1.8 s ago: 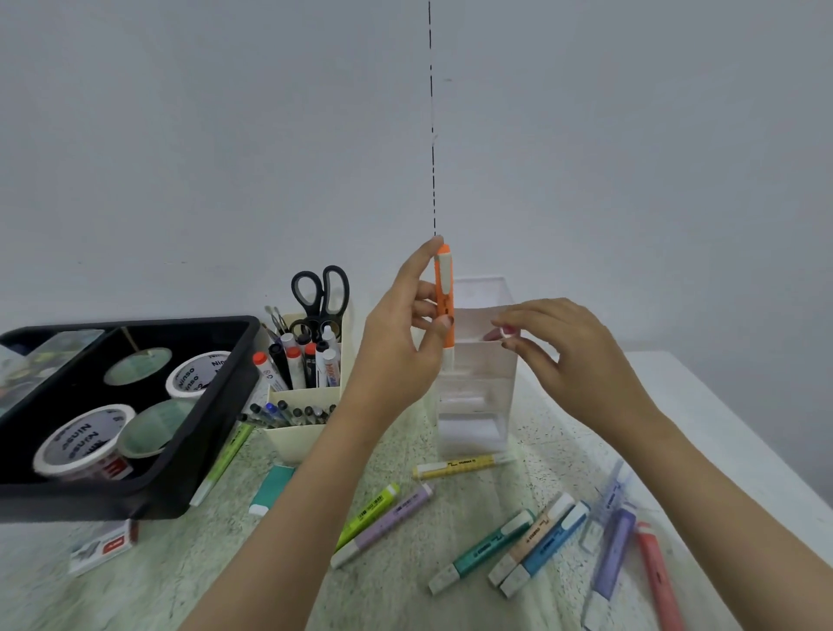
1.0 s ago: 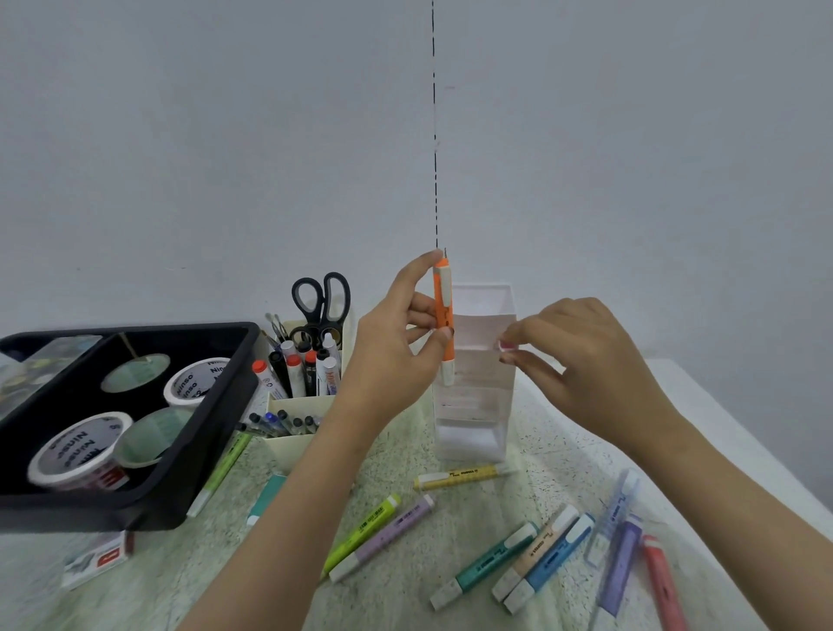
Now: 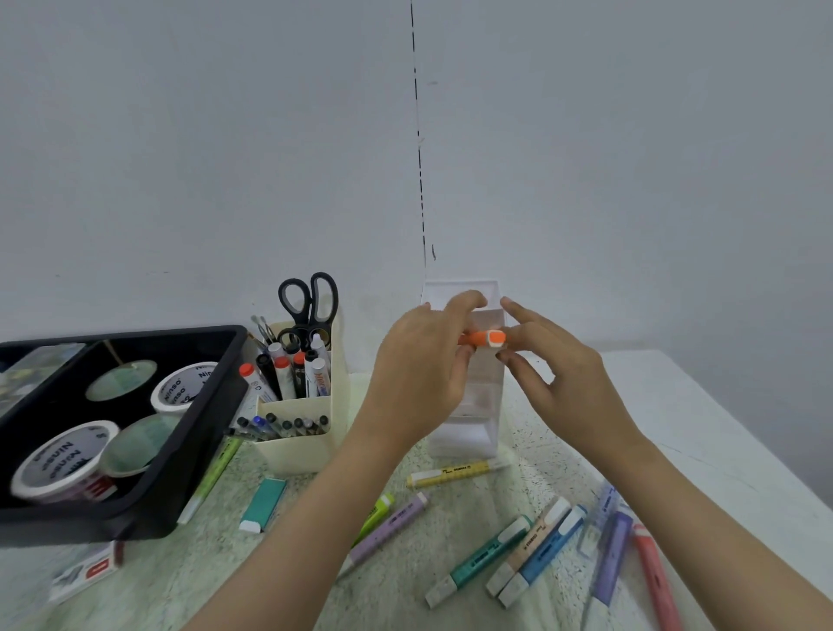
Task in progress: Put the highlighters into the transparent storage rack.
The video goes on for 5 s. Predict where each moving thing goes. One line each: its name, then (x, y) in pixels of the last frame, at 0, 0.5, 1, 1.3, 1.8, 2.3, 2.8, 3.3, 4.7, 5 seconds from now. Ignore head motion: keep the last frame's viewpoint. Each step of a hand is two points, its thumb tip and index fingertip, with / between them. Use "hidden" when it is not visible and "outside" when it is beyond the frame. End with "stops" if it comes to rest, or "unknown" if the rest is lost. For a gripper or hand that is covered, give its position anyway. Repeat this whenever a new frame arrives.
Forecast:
yellow highlighter: (456, 471) (456, 471) (456, 471) (456, 471) (456, 471) (460, 502) (486, 397) (461, 320) (466, 347) (463, 346)
lime green highlighter: (375, 514) (375, 514) (375, 514) (375, 514) (372, 515) (369, 517) (397, 457) (399, 342) (410, 314) (414, 316)
left hand: (467, 346)/(481, 300) (483, 335)/(479, 339) (477, 335)/(478, 334) (472, 342)/(471, 342) (405, 472)/(422, 444) (370, 511)/(387, 473) (421, 433)/(424, 390) (395, 316)/(396, 264) (409, 306)/(423, 272) (408, 313)/(422, 280)
right hand: (503, 352)/(488, 342) (499, 354)/(485, 322) (496, 349)/(490, 337) (494, 348)/(488, 334) (466, 480)/(455, 467) (464, 511)/(465, 505) (487, 390)/(495, 332) (465, 329)/(457, 315) (469, 352)/(457, 341) (463, 351)/(456, 342)

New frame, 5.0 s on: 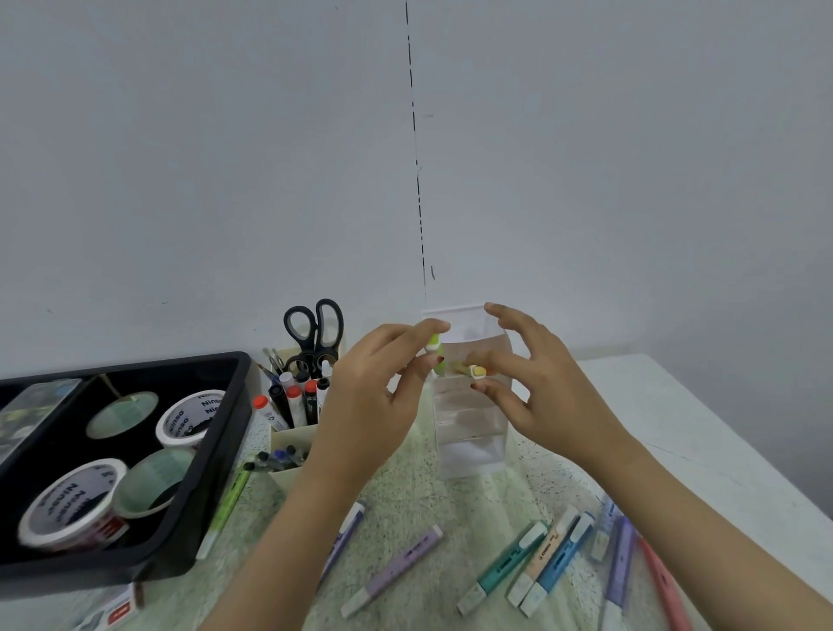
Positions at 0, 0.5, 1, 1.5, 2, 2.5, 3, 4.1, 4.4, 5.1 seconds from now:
lime green highlighter: (436, 353) (451, 375) (460, 372) stops
lilac highlighter: (393, 570) (393, 570) (393, 570) (393, 570) (431, 541) (416, 516) (414, 434) (448, 408) (471, 416) (479, 405)
teal green highlighter: (502, 567) (502, 567) (502, 567) (502, 567) (502, 567) (501, 504) (496, 414) (479, 407) (485, 410) (495, 408)
left hand: (427, 347)/(439, 315) (449, 381)/(452, 364) (455, 376)/(453, 366) (451, 372)/(450, 349) (437, 537)/(431, 519) (425, 517)/(429, 493) (420, 444)/(424, 412) (447, 411)/(455, 390) (468, 411)/(477, 402) (475, 410)/(477, 398)
right hand: (477, 376)/(468, 368) (491, 365)/(467, 332) (496, 365)/(483, 329) (493, 367)/(480, 333) (519, 522)/(511, 500) (528, 495)/(535, 473) (508, 419)/(508, 408) (505, 419)/(496, 394) (505, 423)/(490, 391) (511, 443)/(514, 394)

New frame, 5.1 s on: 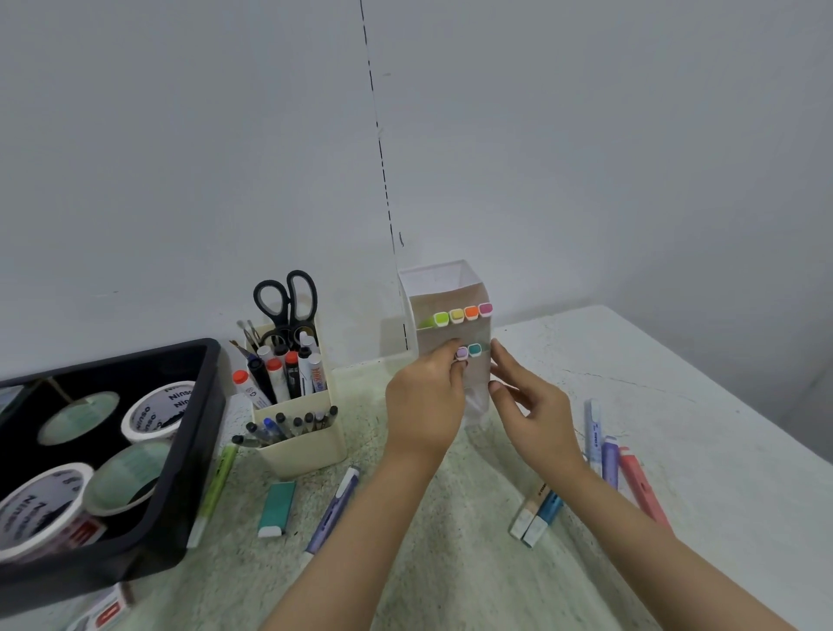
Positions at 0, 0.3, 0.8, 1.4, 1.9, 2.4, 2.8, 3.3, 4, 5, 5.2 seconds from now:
peach highlighter: (530, 510) (530, 510) (530, 510) (530, 510) (530, 510) (530, 510) (546, 502) (544, 495) (414, 378) (415, 349) (432, 363)
blue highlighter: (545, 514) (545, 514) (545, 514) (545, 514) (545, 514) (545, 514) (549, 522) (623, 459) (470, 356) (445, 357) (450, 356)
left hand: (459, 358)/(460, 347) (468, 353)/(474, 346) (469, 342)/(473, 333) (474, 348)/(472, 334) (467, 367)/(465, 341) (536, 502)/(524, 475) (536, 508)/(518, 480) (539, 479)/(540, 464) (421, 386)/(420, 369) (420, 359)/(411, 320) (432, 368)/(433, 340)
right hand: (495, 386)/(494, 339) (497, 385)/(489, 340) (489, 351)/(490, 327) (486, 348)/(487, 331) (512, 367)/(501, 352) (577, 472)/(581, 447) (554, 485)/(570, 465) (625, 432)/(643, 411) (482, 355)/(476, 343) (475, 373)/(457, 349) (478, 377)/(455, 348)

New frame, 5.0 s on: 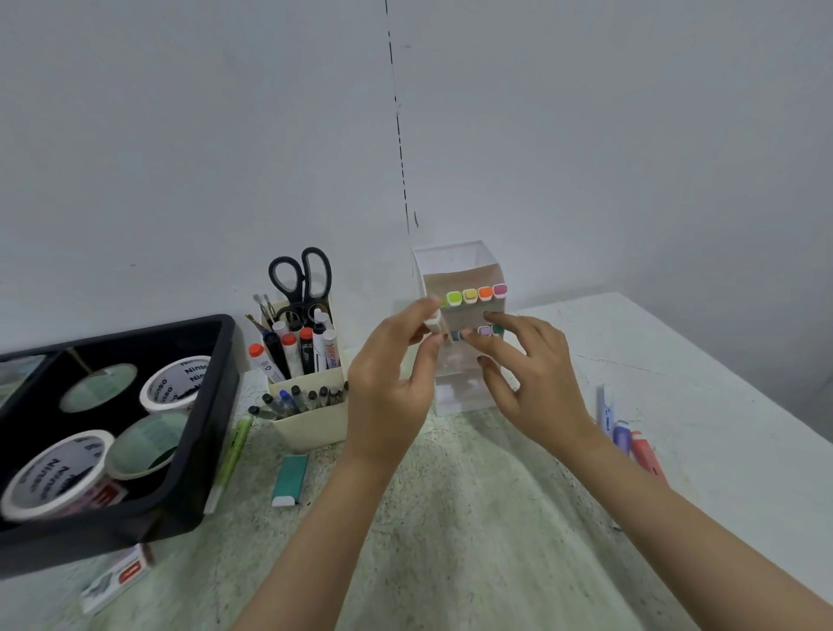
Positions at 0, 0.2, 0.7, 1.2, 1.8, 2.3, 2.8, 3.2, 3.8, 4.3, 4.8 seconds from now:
peach highlighter: (433, 320) (449, 337) (448, 331) (456, 338) stops
coral red highlighter: (647, 457) (647, 457) (647, 457) (647, 457) (647, 457) (647, 457) (647, 457) (654, 457) (698, 445) (715, 470) (670, 394)
pale periwinkle highlighter: (605, 412) (605, 412) (605, 412) (605, 412) (605, 412) (605, 412) (605, 412) (605, 412) (610, 431) (613, 425) (531, 386)
left hand: (436, 334)/(429, 293) (447, 345)/(449, 316) (440, 335)/(446, 312) (455, 343)/(458, 325) (447, 341)/(451, 332) (450, 340)/(457, 331) (449, 362)/(451, 330) (541, 426)/(549, 411) (589, 429)/(593, 400) (577, 432)/(598, 405) (532, 391)/(543, 380)
right hand: (489, 353)/(471, 327) (492, 356)/(470, 326) (494, 356)/(470, 324) (496, 351)/(485, 317) (494, 334)/(490, 319) (495, 335)/(488, 321) (529, 364)/(519, 323) (651, 444)/(658, 457) (672, 443)/(688, 435) (702, 436)/(698, 400) (635, 391)/(634, 388)

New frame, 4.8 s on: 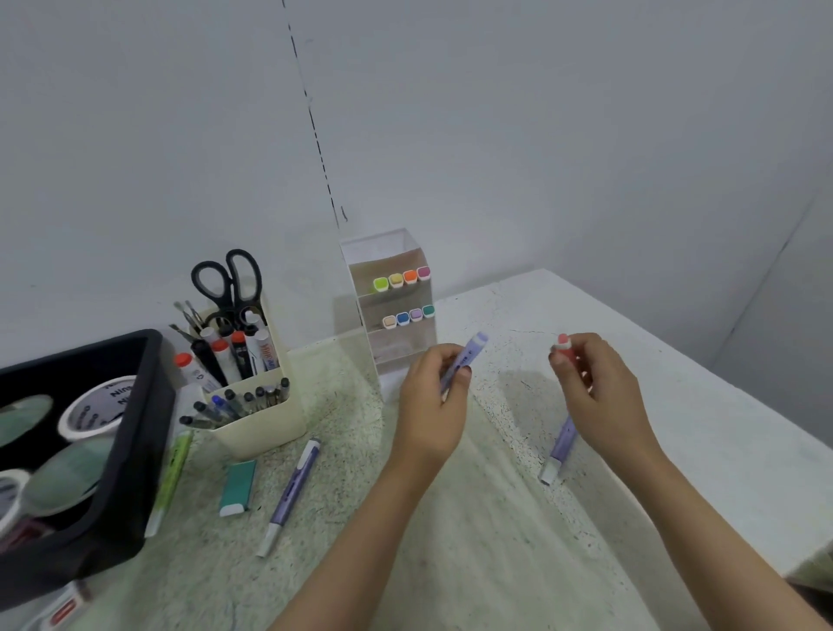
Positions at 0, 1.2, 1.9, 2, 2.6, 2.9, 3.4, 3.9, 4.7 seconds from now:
coral red highlighter: (566, 346) (422, 349) (418, 346) (418, 345) (429, 343) stops
pale periwinkle highlighter: (463, 360) (340, 325) (371, 340) (380, 344) (396, 349) (412, 350) (419, 346) stops
violet and white highlighter: (289, 496) (289, 496) (289, 496) (289, 496) (289, 496) (289, 496) (289, 496) (289, 496) (314, 466)
left hand: (463, 364)/(472, 352) (343, 332)/(347, 311) (375, 344)/(382, 322) (378, 351)/(386, 327) (390, 352)/(396, 334) (408, 355)/(411, 339) (417, 349)/(423, 332) (418, 346)/(418, 332) (325, 435)/(333, 413)
right hand: (553, 352)/(551, 350) (430, 364)/(427, 354) (422, 357)/(421, 343) (420, 352)/(416, 343) (430, 345)/(425, 343) (432, 346)/(425, 340) (434, 346)/(427, 338) (433, 346)/(432, 346) (521, 400)/(492, 410)

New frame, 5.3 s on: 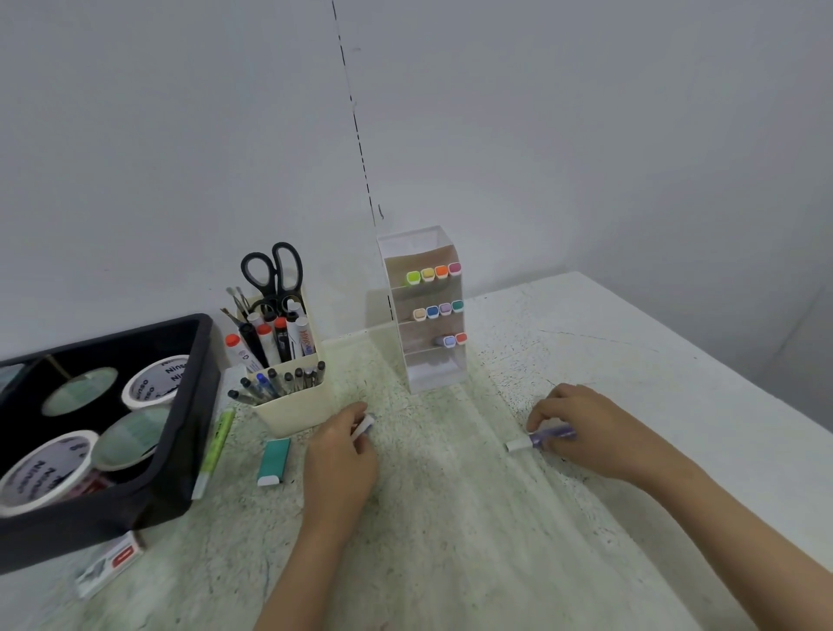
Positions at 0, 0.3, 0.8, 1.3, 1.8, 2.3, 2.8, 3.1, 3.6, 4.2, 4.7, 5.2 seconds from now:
purple highlighter: (547, 436) (552, 432) (506, 386) (459, 315) (431, 342) (430, 340) (430, 340) (435, 341) stops
violet and white highlighter: (362, 427) (378, 411) (405, 382) (377, 326) (371, 329) (376, 317) (379, 319) (385, 319) (406, 338) (419, 343) stops
left hand: (358, 435)/(364, 399) (379, 412)/(383, 381) (411, 366)/(404, 348) (386, 329)/(379, 312) (381, 332)/(374, 314) (388, 327)/(380, 305) (396, 328)/(383, 310) (396, 332)/(383, 314) (417, 351)/(409, 332) (427, 351)/(423, 347) (427, 353)/(424, 340) (426, 351)/(428, 339)
right hand: (537, 437)/(521, 432) (554, 431)/(559, 420) (486, 355)/(509, 370) (443, 319)/(456, 316) (436, 351)/(433, 340) (439, 360)/(441, 348) (447, 357)/(442, 332) (457, 370)/(443, 331) (454, 372)/(441, 332) (451, 367)/(433, 329) (457, 367)/(469, 310) (455, 371)/(463, 310)

